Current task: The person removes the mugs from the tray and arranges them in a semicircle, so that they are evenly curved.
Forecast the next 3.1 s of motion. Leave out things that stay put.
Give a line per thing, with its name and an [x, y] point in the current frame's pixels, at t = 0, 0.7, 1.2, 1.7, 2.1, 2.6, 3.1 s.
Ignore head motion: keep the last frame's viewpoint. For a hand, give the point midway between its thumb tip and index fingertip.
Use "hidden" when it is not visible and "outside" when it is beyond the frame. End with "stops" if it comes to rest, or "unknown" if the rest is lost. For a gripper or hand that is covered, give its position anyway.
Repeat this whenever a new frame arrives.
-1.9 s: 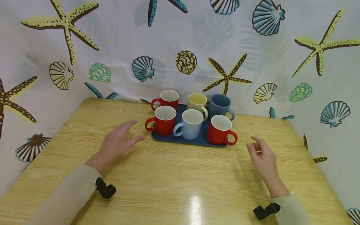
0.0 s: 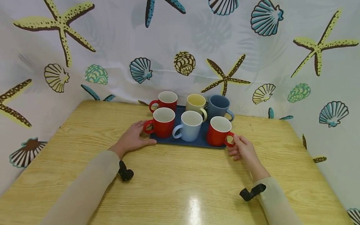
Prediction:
red mug with white interior: [219, 131] [219, 131] [223, 132] [230, 140] [236, 147] [246, 160] [254, 175]
right hand: [218, 136] [219, 136] [222, 137] [230, 145] [238, 153] [248, 166] [257, 181]

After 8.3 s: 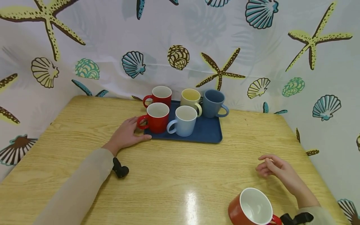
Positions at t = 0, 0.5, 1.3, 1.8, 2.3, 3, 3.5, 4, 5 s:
right hand: [245, 155] [238, 144] [227, 127] [220, 120] [217, 116] [214, 111] [210, 111] [209, 112] [216, 115]

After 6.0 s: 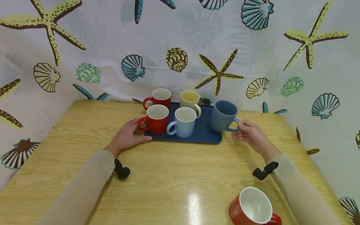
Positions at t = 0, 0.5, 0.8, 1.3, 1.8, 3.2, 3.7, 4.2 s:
dark blue mug: [223, 116] [227, 122] [228, 127] [229, 134] [232, 142] [234, 170] [235, 173] [235, 174]
right hand: [222, 124] [227, 130] [230, 135] [231, 143] [235, 152] [240, 173] [240, 177] [241, 179]

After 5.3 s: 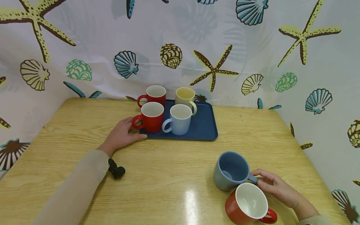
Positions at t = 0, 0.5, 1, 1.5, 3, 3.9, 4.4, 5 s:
right hand: [236, 172] [238, 168] [236, 158] [232, 146] [207, 113] [197, 107] [191, 105] [183, 110]

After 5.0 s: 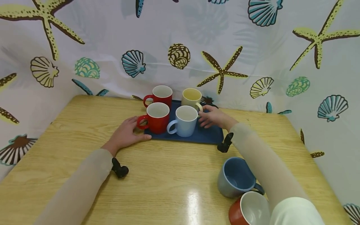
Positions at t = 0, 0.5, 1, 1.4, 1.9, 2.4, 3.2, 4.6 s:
pale yellow mug: [191, 99] [193, 101] [198, 105] [204, 107] [209, 109] [213, 109] [219, 117] [217, 139]
right hand: [188, 112] [191, 112] [197, 111] [202, 112] [206, 113] [212, 114] [220, 121] [222, 143]

